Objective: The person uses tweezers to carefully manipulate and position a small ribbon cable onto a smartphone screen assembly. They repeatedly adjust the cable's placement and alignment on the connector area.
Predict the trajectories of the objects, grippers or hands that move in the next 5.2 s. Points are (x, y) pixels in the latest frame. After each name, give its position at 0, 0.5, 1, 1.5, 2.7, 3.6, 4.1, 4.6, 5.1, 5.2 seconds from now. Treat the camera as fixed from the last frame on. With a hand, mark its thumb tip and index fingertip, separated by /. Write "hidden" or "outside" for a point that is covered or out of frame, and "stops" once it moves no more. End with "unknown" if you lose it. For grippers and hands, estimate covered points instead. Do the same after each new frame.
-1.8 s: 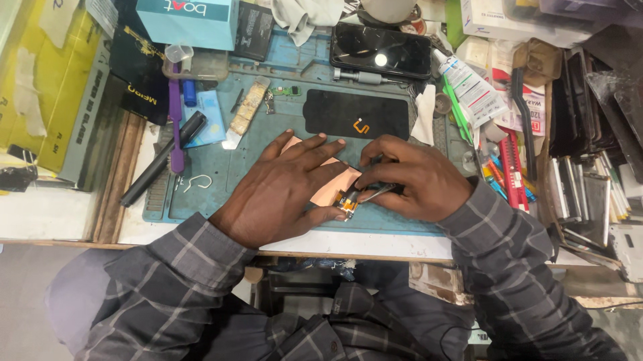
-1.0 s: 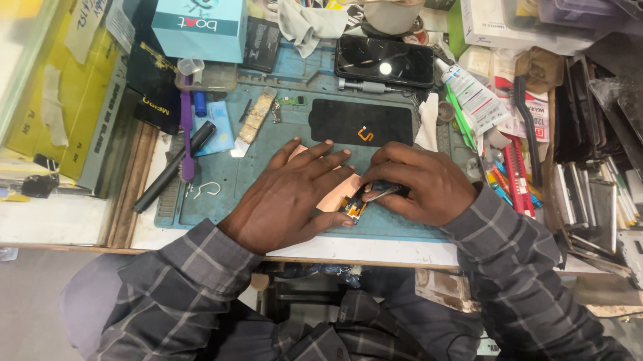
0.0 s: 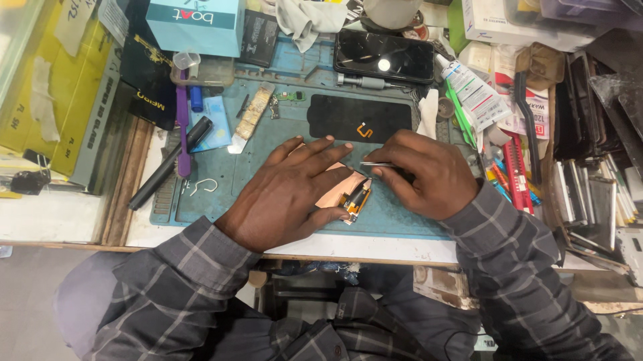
metal tweezers: (388, 166) (393, 173) (391, 175) (389, 179) (389, 191) (390, 188) (386, 191) (382, 191) (389, 185) (388, 183)
left hand: (346, 222)/(349, 171) (342, 214)/(352, 187) (343, 221)/(349, 187) (343, 220)/(350, 186) (340, 223)/(353, 178) (340, 225)/(350, 191) (339, 217)/(350, 190) (339, 204)/(347, 170) (343, 232)/(348, 171) (344, 232)/(346, 167)
right hand: (380, 172)/(372, 160) (380, 179)/(380, 170) (376, 187)/(374, 174) (370, 202)/(363, 176) (377, 201)/(362, 186) (378, 201)/(368, 187) (370, 206)/(366, 194) (369, 206)/(363, 192) (377, 196)/(361, 178) (377, 192)/(365, 175)

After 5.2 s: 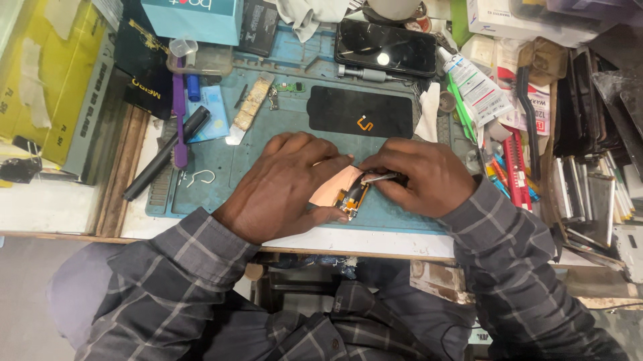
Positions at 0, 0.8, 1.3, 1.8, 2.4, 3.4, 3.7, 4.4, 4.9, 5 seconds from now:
metal tweezers: (389, 176) (394, 177) (387, 176) (386, 181) (380, 184) (387, 176) (385, 178) (391, 162) (387, 175) (386, 175)
left hand: (343, 226)/(347, 160) (340, 224)/(341, 165) (336, 222)/(337, 183) (339, 223)/(339, 185) (339, 217)/(338, 183) (344, 226)/(340, 192) (345, 211)/(347, 186) (346, 203)/(338, 136) (352, 212)/(337, 153) (352, 214)/(338, 157)
right hand: (377, 185)/(365, 169) (373, 175)/(365, 157) (374, 185)/(368, 172) (372, 190)/(361, 173) (369, 195)/(350, 175) (389, 181)/(363, 171) (388, 186)/(361, 175) (384, 168)/(372, 154) (368, 190)/(360, 164) (367, 193)/(360, 164)

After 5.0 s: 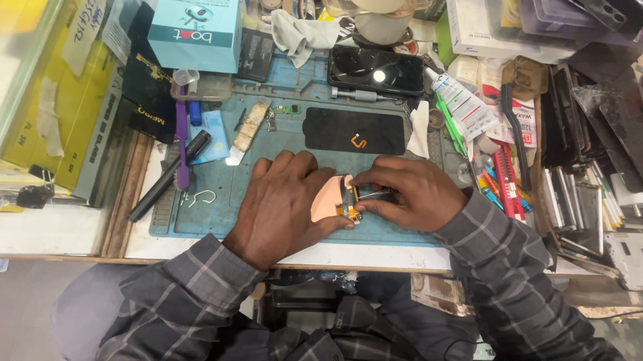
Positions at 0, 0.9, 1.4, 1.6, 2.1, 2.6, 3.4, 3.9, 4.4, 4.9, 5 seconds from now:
metal tweezers: (380, 194) (380, 198) (381, 188) (398, 175) (430, 150) (421, 153) (489, 132) (510, 147) (476, 165) stops
left hand: (349, 232)/(334, 178) (350, 233)/(336, 182) (350, 232)/(336, 181) (355, 223)/(333, 146) (190, 156)/(258, 87) (197, 155)/(267, 94) (330, 200)/(317, 116) (350, 218)/(349, 145) (347, 218)/(350, 148) (349, 219)/(350, 154) (350, 220)/(350, 157)
right hand: (363, 211)/(355, 184) (362, 215)/(360, 185) (365, 197)/(359, 176) (377, 176)/(368, 150) (427, 129)/(405, 112) (417, 142)/(416, 123) (467, 122)/(451, 114) (458, 168)/(451, 160) (467, 196)/(455, 181) (458, 191)/(455, 180) (456, 192)/(455, 182)

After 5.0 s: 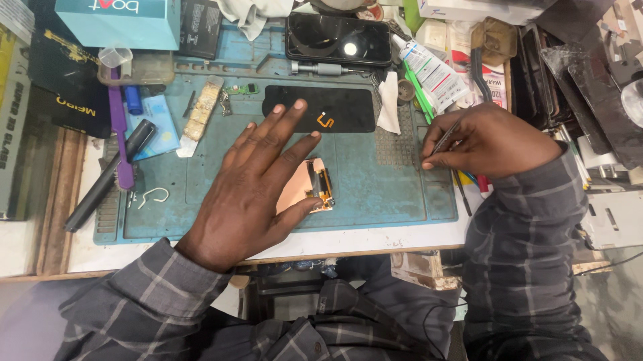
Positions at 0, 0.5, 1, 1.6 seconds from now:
metal tweezers: (443, 137) (455, 120) (382, 151) (381, 150)
left hand: (320, 205)/(313, 137) (316, 204)/(317, 163) (315, 200)/(307, 181) (313, 195)/(306, 186)
right hand: (428, 165)/(427, 155) (411, 152)/(419, 143) (348, 168)/(363, 162) (350, 163)/(361, 157)

